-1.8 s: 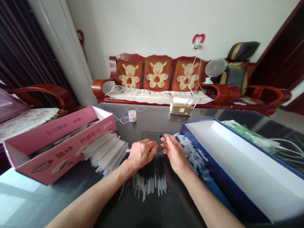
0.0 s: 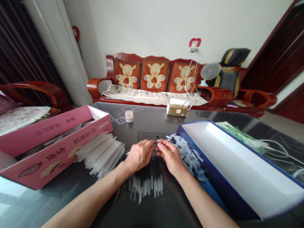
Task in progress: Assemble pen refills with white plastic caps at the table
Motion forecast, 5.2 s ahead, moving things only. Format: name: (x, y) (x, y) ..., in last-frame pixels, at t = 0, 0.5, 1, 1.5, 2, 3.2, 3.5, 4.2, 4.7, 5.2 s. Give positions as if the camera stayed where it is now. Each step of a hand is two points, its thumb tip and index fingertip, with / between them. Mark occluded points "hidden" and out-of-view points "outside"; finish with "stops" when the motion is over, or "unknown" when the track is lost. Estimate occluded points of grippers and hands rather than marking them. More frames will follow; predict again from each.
translucent white pen barrel: (154, 143) (154, 144) (153, 146) (145, 146) (144, 146) (145, 146) (150, 134) (147, 133) (151, 141) (153, 143)
left hand: (153, 148)/(155, 144) (153, 148)/(156, 145) (153, 148)/(154, 149) (153, 148)/(154, 148) (152, 148)/(153, 147) (153, 149)/(154, 150) (148, 138)/(146, 139) (145, 137)/(147, 135) (149, 144)/(150, 141) (152, 147)/(155, 141)
right hand: (159, 144)/(158, 141) (157, 145)/(157, 143) (157, 145)/(157, 146) (158, 144)/(156, 150) (158, 145)/(156, 149) (157, 146)/(156, 153) (163, 140)/(159, 146) (168, 144)/(165, 143) (166, 148)/(163, 147) (159, 146)/(158, 142)

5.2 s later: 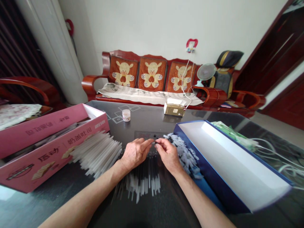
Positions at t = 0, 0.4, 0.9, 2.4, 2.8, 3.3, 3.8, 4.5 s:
white plastic pen cap: hidden hidden hidden hidden (160, 142) (158, 143) (155, 145) (155, 147)
left hand: (150, 146)/(152, 141) (150, 147)/(151, 146) (147, 144)/(145, 146) (149, 146)/(146, 149) (148, 146)/(149, 142) (150, 147)/(152, 144) (150, 148)/(148, 150) (150, 150)/(147, 153)
right hand: (157, 145)/(156, 142) (156, 146)/(154, 145) (161, 146)/(158, 144) (167, 149)/(166, 147) (161, 144)/(160, 140) (162, 143)/(162, 140) (156, 145)/(157, 142) (155, 146)/(155, 146)

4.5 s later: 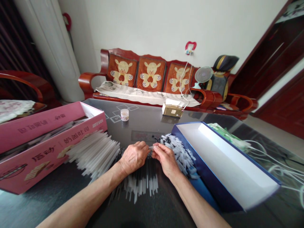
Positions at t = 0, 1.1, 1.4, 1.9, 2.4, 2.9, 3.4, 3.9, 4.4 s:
translucent white pen barrel: (150, 148) hidden hidden (189, 138) stops
bunch of black pen refills: (140, 177) (140, 177) (140, 177) (132, 166) (131, 163) (137, 164) (137, 160) (139, 155) (136, 153)
left hand: (149, 150)/(146, 153) (139, 139)/(143, 133) (146, 148)/(146, 150) (137, 136)/(140, 135) (131, 131)/(134, 128) (139, 148)/(141, 147) (138, 148)/(141, 146) (138, 144)/(141, 141) (140, 142)/(144, 136)
right hand: (154, 146)/(153, 146) (196, 146)/(197, 151) (178, 147)/(174, 147) (130, 190)/(128, 186) (128, 190)/(124, 187) (101, 222)/(94, 214) (108, 196)/(105, 192) (114, 180)/(111, 180) (136, 189)/(128, 174)

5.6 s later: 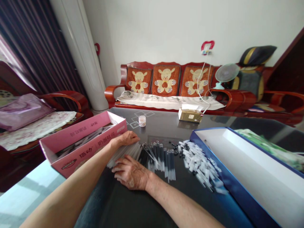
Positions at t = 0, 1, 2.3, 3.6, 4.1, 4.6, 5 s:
translucent white pen barrel: hidden hidden hidden hidden (144, 136) (153, 131) (154, 132)
pile of white pen barrels: (125, 154) (128, 151) (131, 147) (125, 147) stops
left hand: (140, 139)/(136, 143) (138, 134)/(139, 136) (143, 132)/(143, 133) (145, 138)/(142, 138) (145, 138)/(141, 140) (157, 133)/(157, 131) (157, 133)/(158, 135)
right hand: (117, 180)/(117, 179) (99, 176)/(99, 172) (132, 173)/(127, 167) (171, 147)/(167, 144) (170, 149)/(166, 145) (190, 142)/(187, 138) (168, 153)/(167, 151)

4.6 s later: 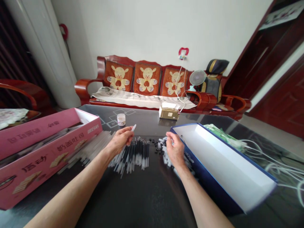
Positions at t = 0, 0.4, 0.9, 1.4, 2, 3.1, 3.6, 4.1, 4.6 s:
translucent white pen barrel: (132, 130) (133, 131) (135, 134) (138, 136) (144, 139) (143, 138) (144, 140) (144, 141) (146, 139)
black ink pen refill: hidden hidden (148, 145) (152, 135) (156, 131) (150, 137) (151, 139) (147, 140) (151, 138)
left hand: (136, 132)/(136, 130) (136, 131)/(137, 134) (139, 134)/(140, 133) (134, 130)/(134, 130) (143, 142)/(145, 139) (140, 140)/(145, 136) (143, 143)/(147, 138) (145, 143)/(147, 142) (145, 142)/(149, 137)
right hand: (169, 139)/(166, 135) (148, 152)/(147, 149) (151, 151)/(149, 148) (153, 140)/(153, 137) (156, 136)/(157, 135) (160, 135)/(157, 135) (159, 137)/(156, 137) (153, 139)/(150, 138) (157, 135)/(158, 136)

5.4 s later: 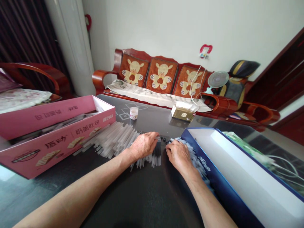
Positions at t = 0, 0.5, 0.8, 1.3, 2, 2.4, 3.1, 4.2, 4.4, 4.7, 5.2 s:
translucent white pen barrel: (156, 137) (157, 139) (157, 139) (158, 138) (158, 140) (157, 140) (160, 140) (159, 142) (158, 142) (156, 129) (148, 131)
left hand: (157, 140)/(159, 136) (157, 140)/(159, 139) (157, 141)/(159, 140) (158, 141)/(159, 139) (158, 143)/(160, 140) (157, 144)/(158, 142) (159, 141)/(160, 140) (159, 144)/(160, 143) (159, 144)/(159, 144) (156, 130)/(153, 134) (149, 122)/(151, 126)
right hand: (168, 149)/(166, 150) (170, 151)/(169, 149) (171, 151)/(170, 152) (166, 140)/(164, 139) (163, 143)/(162, 140) (163, 143)/(161, 142) (164, 142)/(163, 140) (164, 144)/(162, 143) (163, 143)/(161, 144) (171, 136)/(166, 140) (160, 139)/(155, 147)

